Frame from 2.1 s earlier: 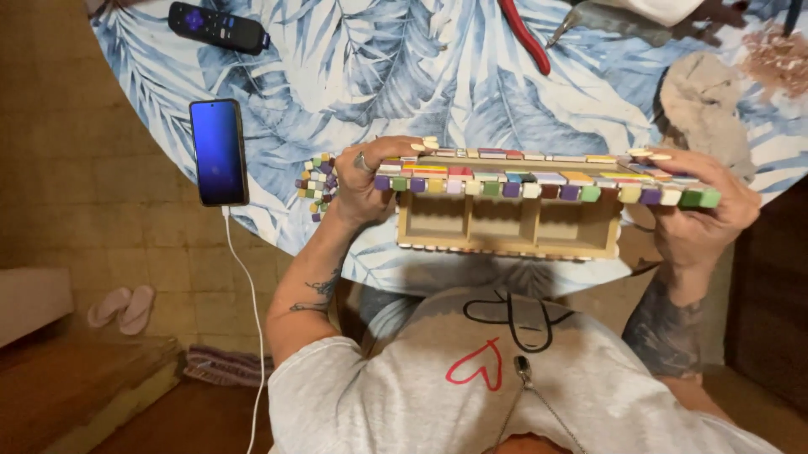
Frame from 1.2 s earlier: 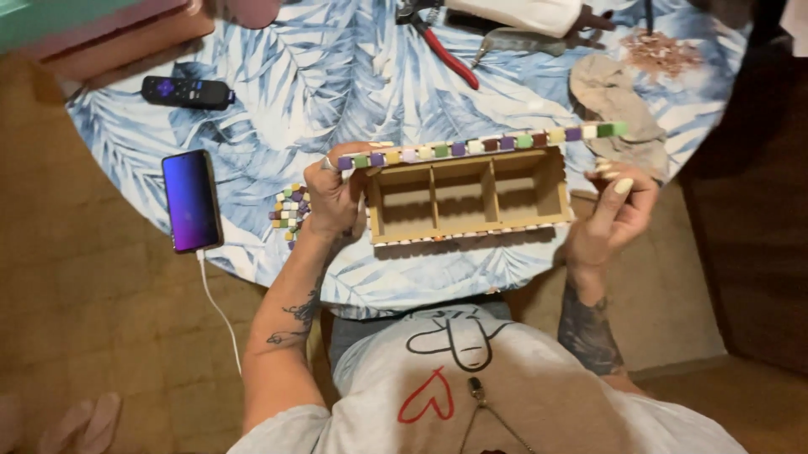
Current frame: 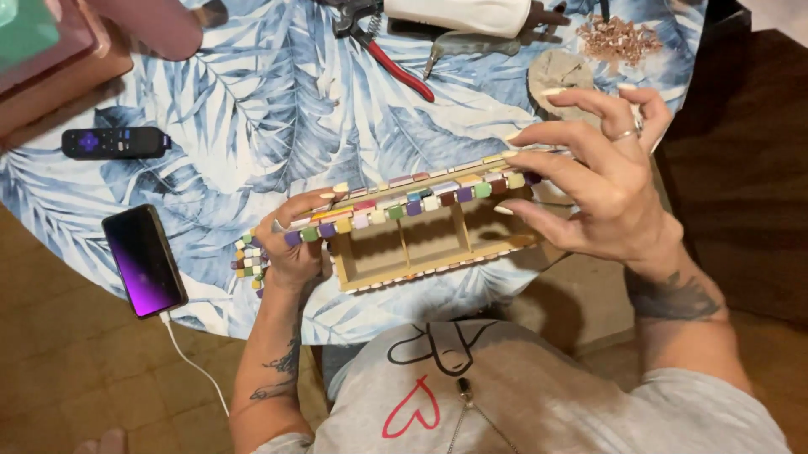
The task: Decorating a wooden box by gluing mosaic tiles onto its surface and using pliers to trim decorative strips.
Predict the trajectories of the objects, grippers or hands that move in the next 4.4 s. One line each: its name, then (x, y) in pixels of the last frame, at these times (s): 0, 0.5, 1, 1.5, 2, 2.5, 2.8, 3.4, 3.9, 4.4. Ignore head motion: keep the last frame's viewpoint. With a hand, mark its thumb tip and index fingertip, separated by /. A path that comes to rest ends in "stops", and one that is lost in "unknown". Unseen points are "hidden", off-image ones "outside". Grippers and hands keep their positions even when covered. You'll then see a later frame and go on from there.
wooden mosaic box with hinged lid: (423, 230) (420, 214) (429, 222) (426, 235) (426, 238) (427, 235) (428, 230) (434, 217) (431, 211) (425, 215)
left hand: (319, 229)/(326, 199) (321, 229)/(323, 194) (323, 238)/(328, 216) (321, 258)/(332, 240) (313, 253)/(331, 246) (317, 240)/(319, 215) (316, 243)/(323, 211) (320, 209)/(325, 194) stops
right hand: (498, 201)/(512, 160) (492, 213)/(508, 135) (533, 197)/(546, 170) (551, 206)/(554, 195) (547, 208)/(551, 195) (544, 170)/(549, 160) (553, 161)/(549, 153) (577, 175)/(600, 94) (471, 176)/(483, 147) (464, 166)/(472, 151)

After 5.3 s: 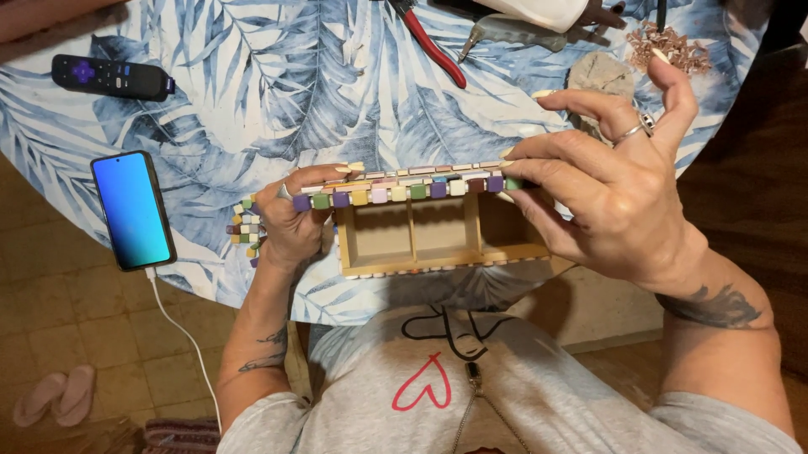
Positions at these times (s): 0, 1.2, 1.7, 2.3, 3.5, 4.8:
left hand: (331, 208)/(341, 179) (333, 192)/(340, 176) (333, 194)/(341, 178) (334, 199)/(341, 176) (334, 191)/(335, 174) (332, 189)/(336, 181)
right hand: (504, 180)/(512, 168) (526, 178)/(534, 166) (523, 176)/(534, 166) (544, 183)/(558, 157) (507, 204)/(490, 205) (515, 188)/(501, 213)

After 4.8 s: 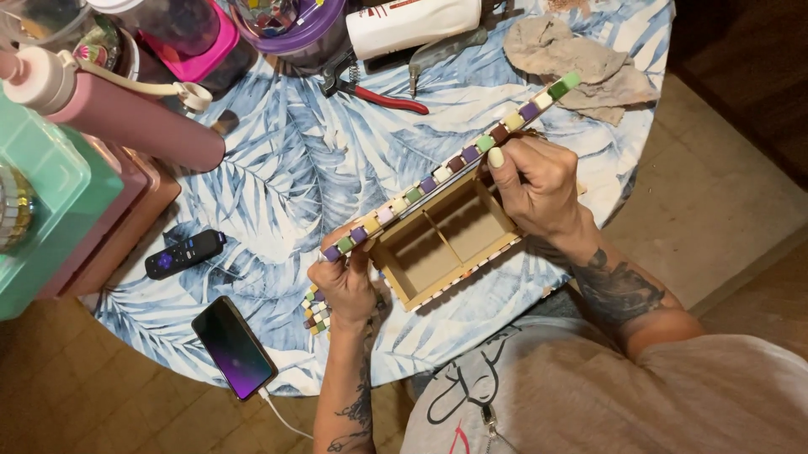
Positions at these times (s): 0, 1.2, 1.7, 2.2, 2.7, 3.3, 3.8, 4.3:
right hand: (497, 150)/(505, 179) (492, 154)/(502, 182) (492, 155)/(502, 183) (492, 154)/(502, 182) (491, 155)/(503, 184) (533, 192)/(520, 139) (508, 212)/(488, 146) (506, 218)/(486, 148)

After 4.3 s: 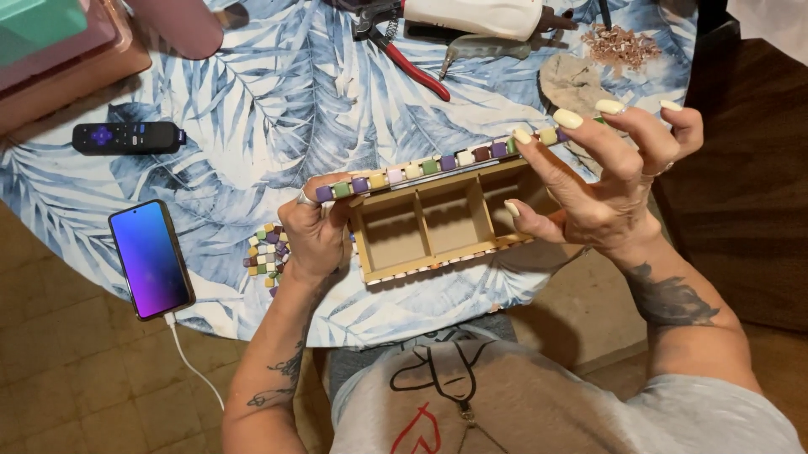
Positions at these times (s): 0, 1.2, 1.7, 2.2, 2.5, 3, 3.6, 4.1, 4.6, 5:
wooden mosaic box with hinged lid: (451, 213) (449, 211) (444, 214) (450, 213) (450, 211) (452, 211) (473, 217) (479, 216) (465, 227) (448, 229)
left hand: (349, 194)/(352, 181) (349, 194)/(354, 183) (350, 195)/(352, 180) (352, 193)/(353, 181) (352, 194)/(355, 180) (354, 196)/(352, 180) (375, 234)/(366, 197) (369, 233)/(361, 199) (351, 223)/(357, 198) (361, 224)/(358, 207)
right hand: (513, 216)/(518, 143) (513, 210)/(523, 149) (493, 202)/(498, 152) (553, 221)/(583, 141) (530, 236)/(567, 182) (614, 176)/(656, 122) (604, 218)/(661, 148) (583, 225)/(633, 159) (575, 195)/(606, 150) (566, 184)/(595, 140)

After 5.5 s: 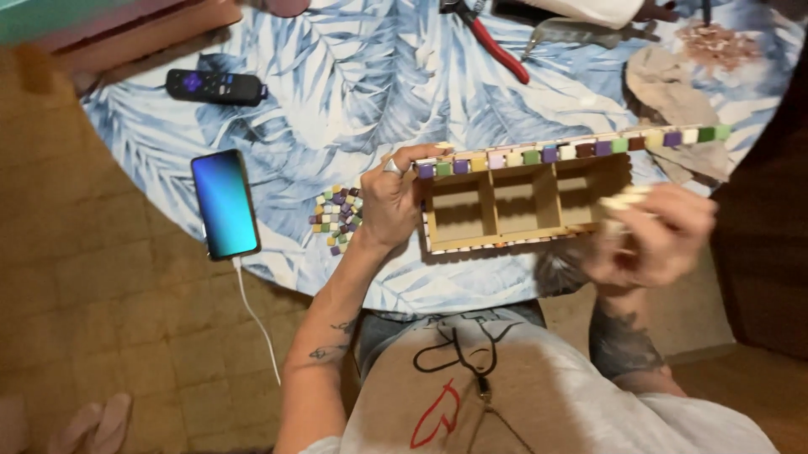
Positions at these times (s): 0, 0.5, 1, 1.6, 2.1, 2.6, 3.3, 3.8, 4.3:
wooden mosaic box with hinged lid: (525, 195) (523, 195) (540, 192) (534, 181) (411, 80) (367, 52) stops
left hand: (436, 168)/(441, 158) (432, 171)/(437, 153) (445, 162)/(449, 148) (444, 162)/(444, 139) (302, 45)/(301, 33) (256, 30)/(253, 17) (254, 27)/(246, 7) (258, 26)/(248, 14) (257, 23)/(251, 21)
right hand: (605, 216)/(620, 206) (672, 176)/(711, 168) (614, 231)/(648, 200) (577, 224)/(586, 210) (478, 114)/(483, 103) (429, 81)/(438, 68) (421, 94)/(419, 38) (407, 113)/(409, 57) (408, 85)/(397, 73)

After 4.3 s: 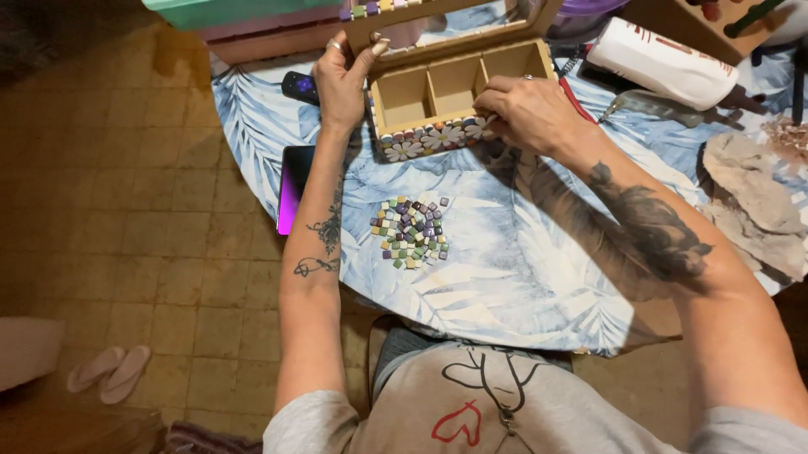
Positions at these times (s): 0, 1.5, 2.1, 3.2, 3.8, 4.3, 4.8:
wooden mosaic box with hinged lid: (460, 83) (457, 81) (453, 77) (454, 76) (470, 61) (482, 53) (483, 53)
left hand: (380, 44)/(375, 41) (375, 44)/(369, 39) (367, 48)/(333, 49) (454, 102)/(433, 39) (457, 101)/(442, 37) (467, 94)/(448, 34) (469, 96)/(451, 35)
right hand: (488, 118)/(481, 106) (479, 122)/(482, 77) (457, 66)/(462, 13) (466, 57)/(472, 50) (599, 28)/(605, 13) unknown

